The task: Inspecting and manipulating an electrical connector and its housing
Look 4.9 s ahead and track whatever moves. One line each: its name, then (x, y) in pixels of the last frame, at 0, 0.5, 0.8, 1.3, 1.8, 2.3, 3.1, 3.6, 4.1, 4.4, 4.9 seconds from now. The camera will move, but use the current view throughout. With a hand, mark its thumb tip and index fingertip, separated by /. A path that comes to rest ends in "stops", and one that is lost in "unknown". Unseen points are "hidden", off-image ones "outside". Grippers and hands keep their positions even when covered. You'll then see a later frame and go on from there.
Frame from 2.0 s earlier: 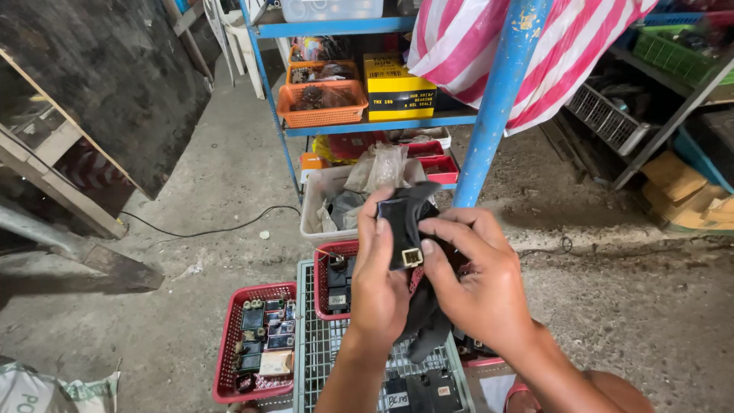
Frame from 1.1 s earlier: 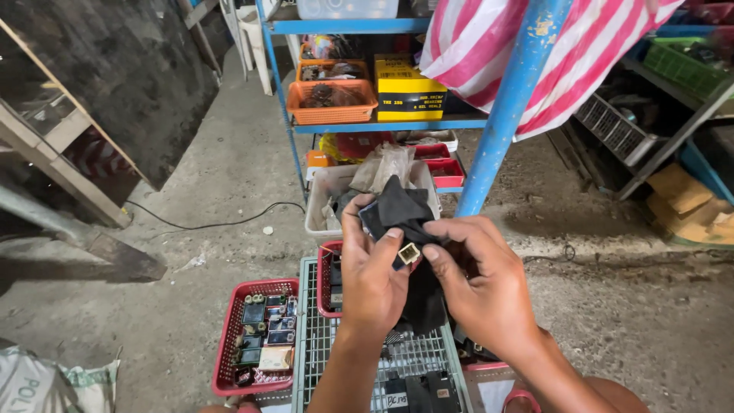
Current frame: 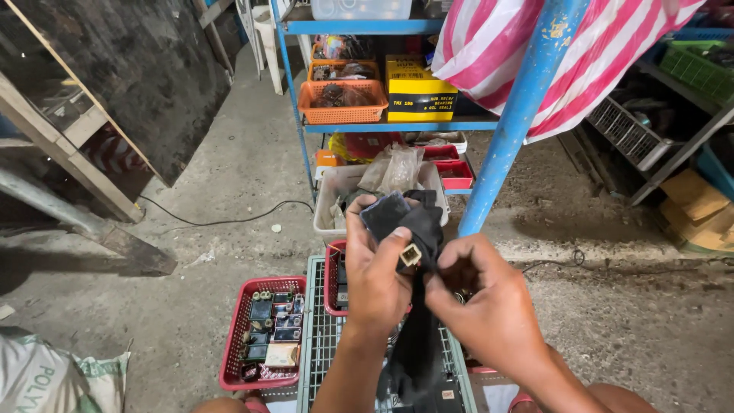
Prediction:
black electronic module with white connector: (390, 225) (383, 222) (373, 221) (389, 223) (422, 248) (400, 235) (373, 228) (394, 228) (391, 230) (417, 243) (430, 269)
black cloth rag: (422, 287) (415, 232) (410, 272) (426, 250) (459, 293) (431, 244) (418, 255) (427, 236) (424, 273) (419, 219) (461, 284)
left hand: (403, 229)/(376, 204) (381, 230)/(368, 193) (389, 228)/(359, 204) (395, 224)/(381, 201) (437, 241)/(420, 221) (403, 227)/(386, 209) (384, 226)/(358, 206) (389, 230)/(384, 190) (390, 222)/(371, 186) (402, 230)/(383, 215) (424, 237)/(419, 229)
right hand: (434, 279)/(446, 269) (435, 260)/(435, 249) (429, 296)/(426, 284) (446, 250)/(450, 260) (458, 232)/(466, 235) (430, 273)/(441, 250) (435, 286)/(414, 280) (448, 263)/(444, 251) (440, 266)/(432, 253) (427, 274)/(451, 242) (457, 256)/(455, 240)

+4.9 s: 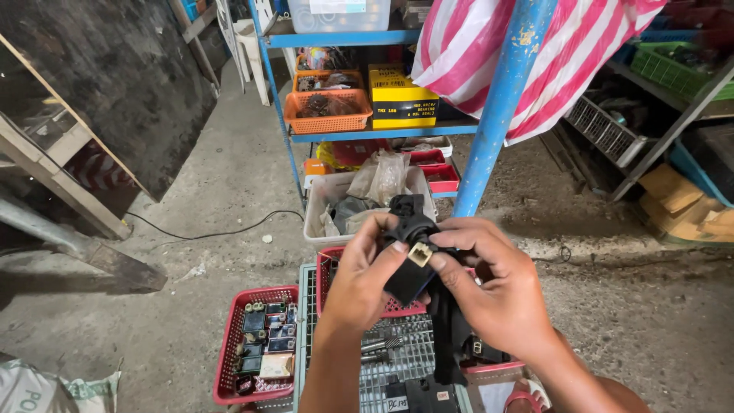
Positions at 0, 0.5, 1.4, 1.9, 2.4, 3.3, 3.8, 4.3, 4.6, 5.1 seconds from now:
black electronic module with white connector: (412, 273) (405, 273) (412, 268) (418, 269) (417, 266) (413, 276) (417, 274) (427, 276) (421, 274) (417, 275)
black cloth rag: (442, 287) (433, 252) (440, 257) (440, 280) (439, 286) (435, 295) (423, 233) (440, 239) (436, 235) (422, 233)
left hand: (405, 243)/(400, 235) (397, 243)/(411, 223) (402, 242)/(408, 215) (402, 251)/(394, 213) (401, 247)/(388, 213) (401, 236)/(399, 224) (402, 239)/(399, 220) (416, 241)/(435, 237) (410, 235)/(437, 233) (399, 236)/(417, 224)
right hand: (436, 259)/(434, 244) (452, 258)/(441, 254) (454, 256)/(449, 252) (456, 255)/(453, 246) (452, 255)/(451, 249) (444, 250)/(453, 271) (436, 259)/(427, 240) (441, 255)/(439, 226) (450, 246)/(451, 225) (447, 256)/(437, 253)

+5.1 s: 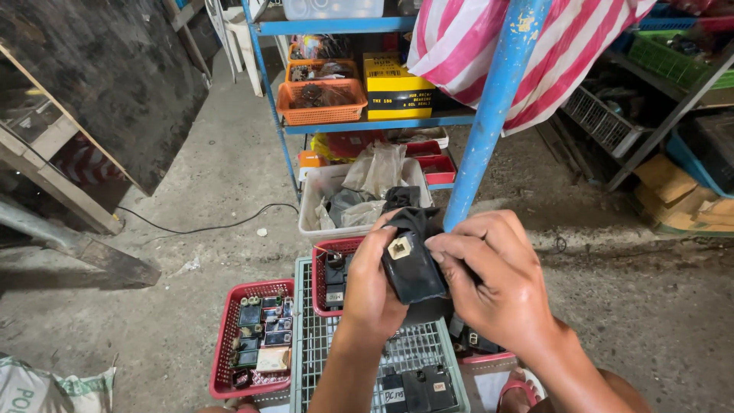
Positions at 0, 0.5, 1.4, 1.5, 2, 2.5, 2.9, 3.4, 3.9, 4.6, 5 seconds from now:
black electronic module with white connector: (413, 266) (436, 281) (429, 277) (425, 276) (414, 278) (409, 275) (409, 273) (413, 273) (407, 274) (397, 270) (399, 274)
black cloth rag: (417, 224) (471, 270) (420, 225) (408, 228) (403, 230) (402, 227) (400, 227) (409, 223) (409, 226) (398, 231) (402, 231)
left hand: (394, 227)/(412, 214) (445, 244)/(441, 215) (421, 230)/(423, 207) (417, 229)/(420, 207) (412, 231)/(419, 232) (407, 230)/(416, 218) (401, 230)/(414, 220) (402, 225)/(416, 198) (397, 233)/(409, 200) (383, 232)/(392, 229) (388, 229)/(388, 242)
right hand: (443, 246)/(433, 243) (487, 211)/(485, 202) (443, 235)/(443, 224) (444, 245)/(434, 219) (427, 251)/(427, 242) (424, 258)/(414, 241) (423, 254)/(430, 252) (424, 248)/(426, 269) (421, 259)/(409, 258) (435, 258)/(409, 253) (429, 260)/(411, 257)

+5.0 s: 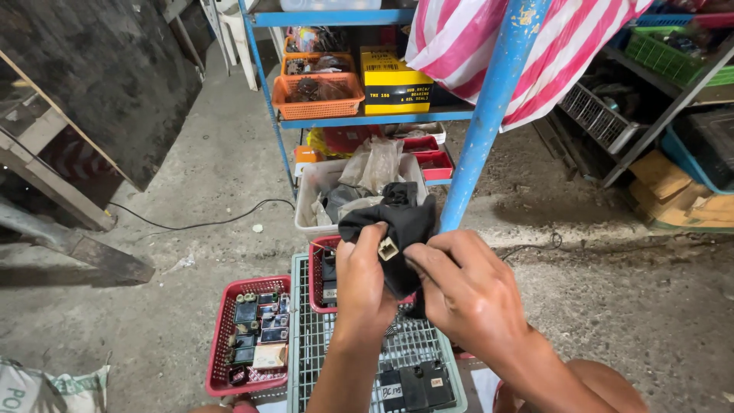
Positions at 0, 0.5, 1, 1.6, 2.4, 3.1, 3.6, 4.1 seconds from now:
black electronic module with white connector: (397, 268) (405, 268) (405, 270) (399, 272) (407, 279) (435, 242) (422, 266) (393, 274)
black cloth rag: (400, 225) (403, 220) (402, 221) (395, 228) (399, 228) (422, 188) (398, 312) (400, 288)
left hand: (386, 223)/(386, 236) (390, 223)/(396, 221) (385, 233)/(400, 226) (393, 226)/(388, 235) (402, 230)/(397, 204) (429, 189)/(432, 191) (395, 238)/(373, 214) (384, 268)/(389, 247)
right hand: (428, 255)/(409, 251) (418, 248)/(414, 238) (418, 244)/(415, 231) (431, 259)/(408, 255) (424, 259)/(414, 257) (455, 217)/(436, 227) (438, 241)/(413, 251) (408, 270)/(404, 266)

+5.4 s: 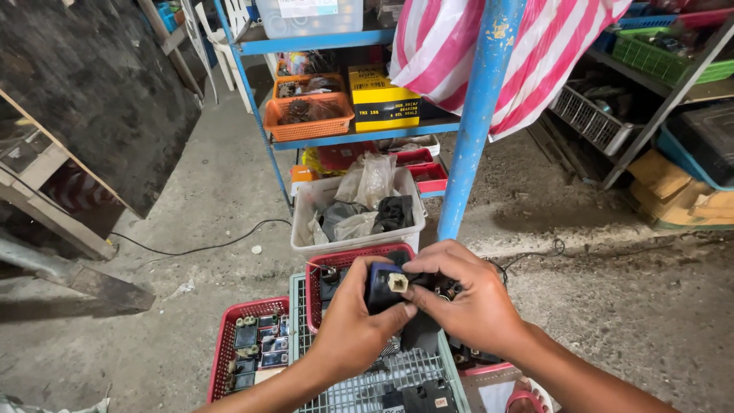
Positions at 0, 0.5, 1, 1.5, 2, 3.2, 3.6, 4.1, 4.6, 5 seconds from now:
black electronic module with white connector: (389, 286) (392, 288) (389, 267) (392, 272) (394, 276) (390, 280) (395, 282) stops
black cloth rag: (420, 315) (415, 323) (395, 347) (406, 331) (405, 324) (398, 332) (404, 330) (394, 342) (402, 335) (398, 340)
left hand: (412, 305)/(395, 273) (420, 324)/(396, 265) (388, 274)/(392, 247) (389, 296)/(390, 241) (384, 285)/(397, 255) (379, 287)/(391, 248) (387, 293)/(394, 250) (379, 285)/(398, 256) (386, 291)/(400, 249) (380, 283)/(400, 259)
right hand: (408, 290)/(406, 268) (422, 286)/(419, 277) (395, 304)/(399, 302) (412, 278)/(414, 275) (418, 277)/(424, 278) (418, 276)/(422, 275) (425, 270)/(430, 276) (417, 290)/(421, 290) (424, 276)/(430, 275) (418, 284)/(423, 284)

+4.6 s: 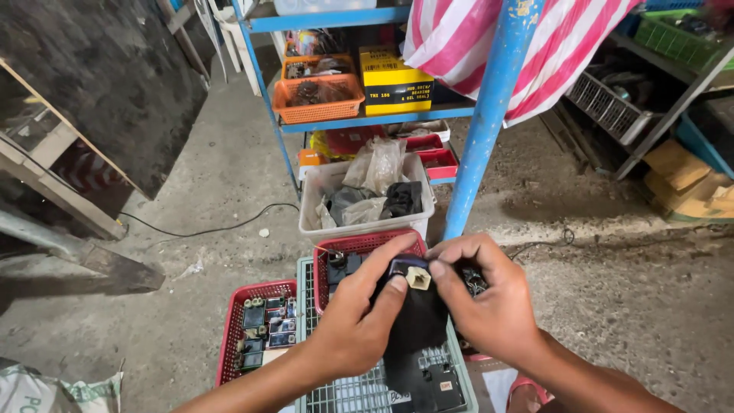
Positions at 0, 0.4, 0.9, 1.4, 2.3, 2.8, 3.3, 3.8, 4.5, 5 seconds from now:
black electronic module with white connector: (412, 273) (408, 275) (410, 267) (412, 266) (404, 246) (402, 253) (404, 253) (404, 268) (394, 257) (406, 274)
black cloth rag: (415, 324) (410, 329) (417, 314) (408, 327) (400, 306) (422, 308) (408, 307) (406, 325) (408, 300) (410, 325)
left hand: (400, 279)/(415, 237) (394, 272)/(414, 248) (398, 276)/(413, 239) (392, 260)/(416, 246) (386, 244)/(403, 225) (401, 272)/(410, 232) (392, 247)/(410, 234) (392, 265)/(407, 251) (387, 265)/(397, 241) (391, 260)/(401, 261)
right hand: (438, 265)/(444, 264) (432, 273)/(437, 273) (447, 255)/(454, 253) (431, 274)/(439, 271) (417, 263)/(414, 236) (433, 238)/(425, 247) (420, 270)/(421, 239) (423, 279)/(410, 253) (428, 262)/(422, 260) (416, 291)/(410, 252)

